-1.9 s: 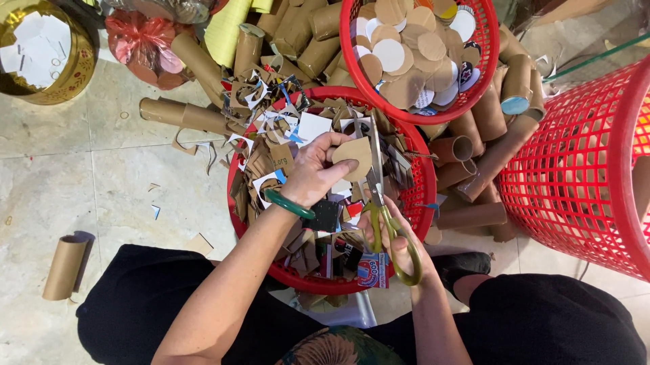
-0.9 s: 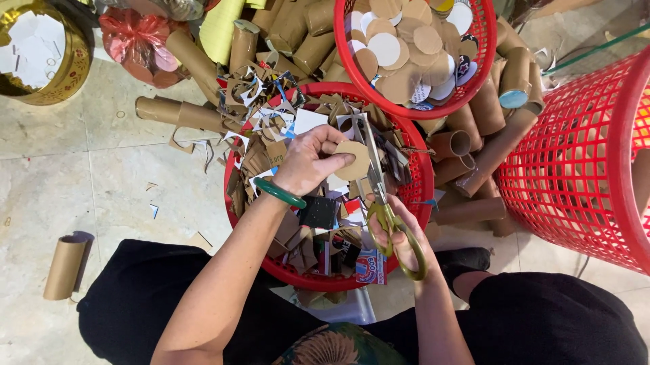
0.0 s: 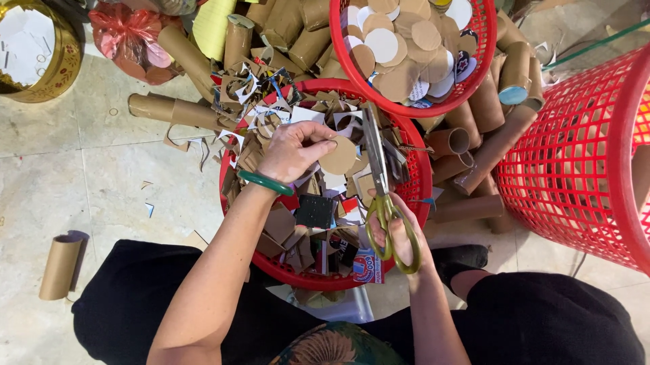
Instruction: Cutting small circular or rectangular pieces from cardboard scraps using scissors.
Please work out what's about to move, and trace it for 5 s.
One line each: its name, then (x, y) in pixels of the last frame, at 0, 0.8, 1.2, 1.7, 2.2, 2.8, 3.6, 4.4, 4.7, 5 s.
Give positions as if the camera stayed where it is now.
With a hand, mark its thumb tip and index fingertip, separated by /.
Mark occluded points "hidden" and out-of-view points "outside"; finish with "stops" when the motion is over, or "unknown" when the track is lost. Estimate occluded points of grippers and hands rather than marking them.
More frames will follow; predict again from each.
large scissors with olive-gold handles: (383, 191) (396, 187) (384, 189) (386, 189) (381, 191) (375, 191) (378, 192) (383, 189) stops
plain brown cardboard disc: (338, 155) (379, 23) stops
card piece, red-yellow print with white back: hidden (340, 157) (352, 141) (361, 143) (354, 142) (352, 148) (345, 143) (356, 155) (349, 147) (356, 156)
left hand: (333, 146)/(332, 140) (340, 180)/(337, 140) (349, 143)/(357, 130) (339, 152)/(364, 134) (361, 152)/(342, 123) (357, 156)/(348, 146) (350, 145)/(336, 129) (356, 154)/(347, 133) (352, 150)/(339, 125) (358, 158)/(349, 135)
right hand: (398, 220)/(367, 193) (398, 210)/(386, 186) (396, 230)/(378, 183) (407, 229)/(372, 181) (399, 233)/(369, 180) (386, 232)/(366, 181) (394, 235)/(366, 186) (401, 235)/(377, 183) (406, 237)/(371, 188) (409, 235)/(373, 184)

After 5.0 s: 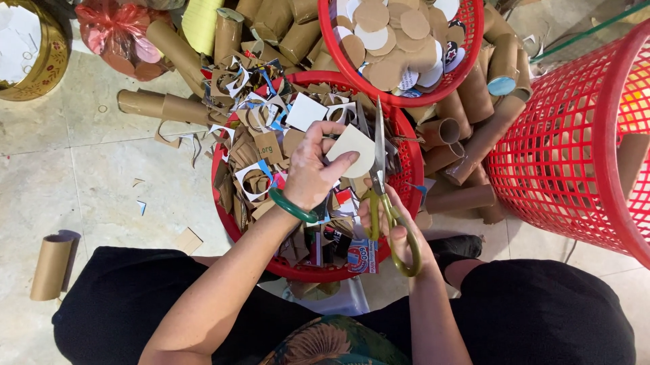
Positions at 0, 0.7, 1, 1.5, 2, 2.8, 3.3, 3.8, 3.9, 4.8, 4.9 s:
card piece, red-yellow print with white back: (351, 152) (345, 149) (346, 153) (341, 150) (335, 144) (341, 143) (341, 142) (340, 141) (345, 147) stops
left hand: (353, 155)/(344, 131) (346, 145)/(345, 127) (345, 146)/(343, 131) (342, 142)/(333, 126) (337, 130)/(333, 118) (349, 147)/(345, 131) (344, 143)/(342, 130) (339, 138)/(337, 126) (343, 143)/(342, 129) (345, 134)/(343, 129) (344, 133)/(342, 128)
right hand: (406, 233)/(369, 181) (408, 235)/(368, 187) (405, 238)/(370, 185) (410, 235)/(368, 188) (393, 236)/(358, 193) (403, 232)/(366, 181) (404, 229)/(362, 187) (397, 231)/(360, 186) (403, 229)/(363, 185) stops

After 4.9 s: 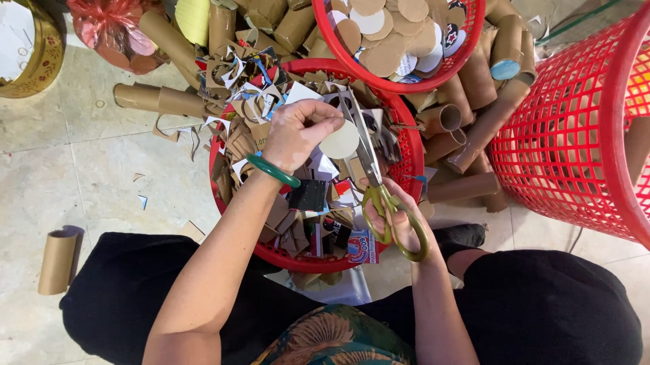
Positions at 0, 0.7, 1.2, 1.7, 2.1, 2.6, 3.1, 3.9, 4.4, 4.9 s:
large scissors with olive-gold handles: (374, 176) (412, 164) (404, 167) (377, 171) (378, 169) (371, 169) stops
cardboard piece, maroon print with brown back: hidden hidden (347, 138) (340, 127) (348, 123) (344, 136) stops
left hand: (339, 123)/(337, 118) (368, 162)/(371, 135) (351, 135)/(355, 125) (329, 128)/(334, 120) (345, 147)/(347, 121) (349, 142)/(333, 111) (351, 145)/(335, 115) (344, 143)/(343, 111) (345, 145)/(344, 124) (343, 141)/(343, 125)
right hand: (404, 216)/(359, 180) (426, 188)/(398, 169) (401, 187)/(395, 166) (402, 221)/(367, 166) (402, 217)/(371, 165) (381, 220)/(372, 165) (392, 221)/(363, 169) (401, 221)/(370, 169) (397, 222)/(364, 173) (396, 223)/(360, 171)

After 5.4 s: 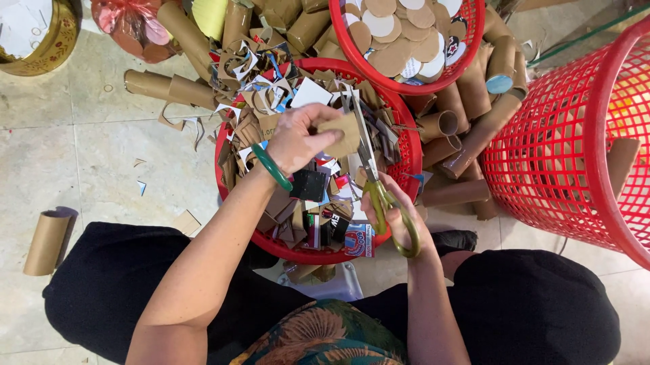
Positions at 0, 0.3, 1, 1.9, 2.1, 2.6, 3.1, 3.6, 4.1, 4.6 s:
large scissors with olive-gold handles: (371, 171) (369, 170) (370, 171) (372, 168) (369, 169) (371, 171) (371, 172) (377, 171) (376, 172) (387, 175)
cardboard piece, maroon print with brown back: (338, 135) (341, 137) (342, 134) (343, 129) (344, 137) (344, 137) (348, 138) (349, 135) (351, 138) (354, 138)
right hand: (398, 216)/(366, 174) (393, 212)/(356, 173) (385, 211)/(355, 174) (401, 212)/(362, 163) (390, 217)/(362, 166) (391, 212)/(361, 172) (393, 216)/(367, 169) (399, 212)/(362, 174) stops

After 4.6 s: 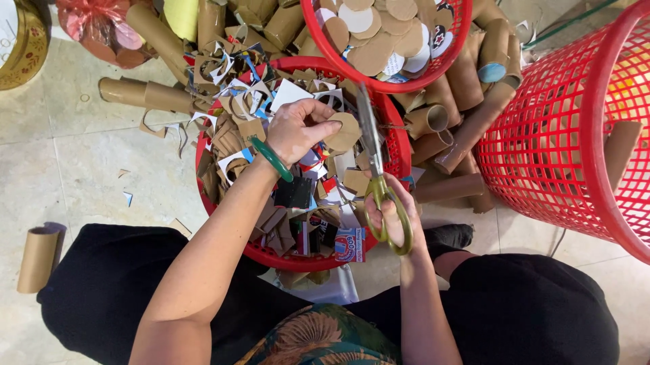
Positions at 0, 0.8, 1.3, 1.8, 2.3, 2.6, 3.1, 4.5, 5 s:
large scissors with olive-gold handles: (377, 168) (390, 166) (373, 163) (349, 165) stops
red striped card piece with white back: hidden hidden (321, 124) (323, 131) (322, 132) (319, 126) (322, 132) (320, 118) (308, 98)
left hand: (337, 126)/(332, 117) (314, 167)/(337, 153) (322, 130)/(323, 125) (324, 136)/(326, 127) (321, 135)/(320, 123) (318, 130)/(315, 116) (321, 131)/(317, 118) (319, 135)/(315, 120) (301, 108)/(301, 104)
right hand: (388, 203)/(365, 174) (391, 180)/(382, 167) (391, 193)/(363, 164) (367, 212)/(346, 163) (374, 212)/(347, 165) (372, 207)/(347, 167) (375, 211)/(347, 169) (360, 203)/(345, 178) (375, 204)/(345, 164)

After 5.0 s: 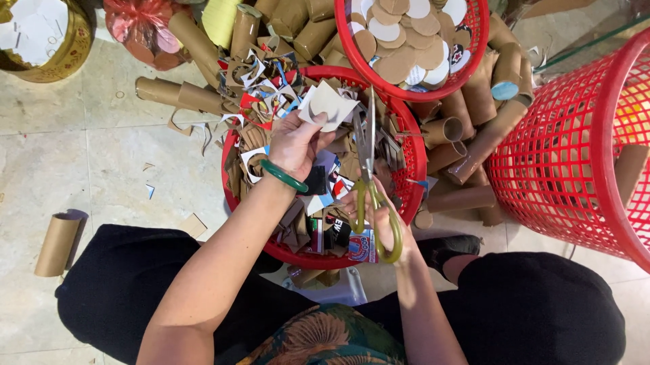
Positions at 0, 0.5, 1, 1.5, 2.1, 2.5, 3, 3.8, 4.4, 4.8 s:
large scissors with olive-gold handles: (367, 174) (365, 171) (367, 170) (373, 167) (364, 174) (359, 175) (364, 173) (366, 172) (366, 173) (397, 171)
red striped card piece with white back: (327, 106) (348, 130) (349, 127) (357, 132) (338, 129) (332, 126) (341, 133) (346, 137) (336, 128) (341, 117)
left hand: (320, 116)/(321, 112) (342, 137)/(339, 136) (329, 129)/(342, 125) (337, 134)/(344, 133) (323, 118)/(327, 121) (333, 128)/(329, 118) (346, 139)/(346, 129) (345, 141)/(344, 128) (331, 125)/(334, 116) (331, 111)/(332, 101)
right hand: (388, 207)/(359, 171) (368, 212)/(365, 168) (375, 210)/(359, 170) (380, 212)/(369, 162) (373, 213)/(356, 175) (366, 213)/(354, 178) (375, 212)/(357, 174) (382, 210)/(358, 173) (378, 206)/(358, 179) (410, 197)/(383, 175)

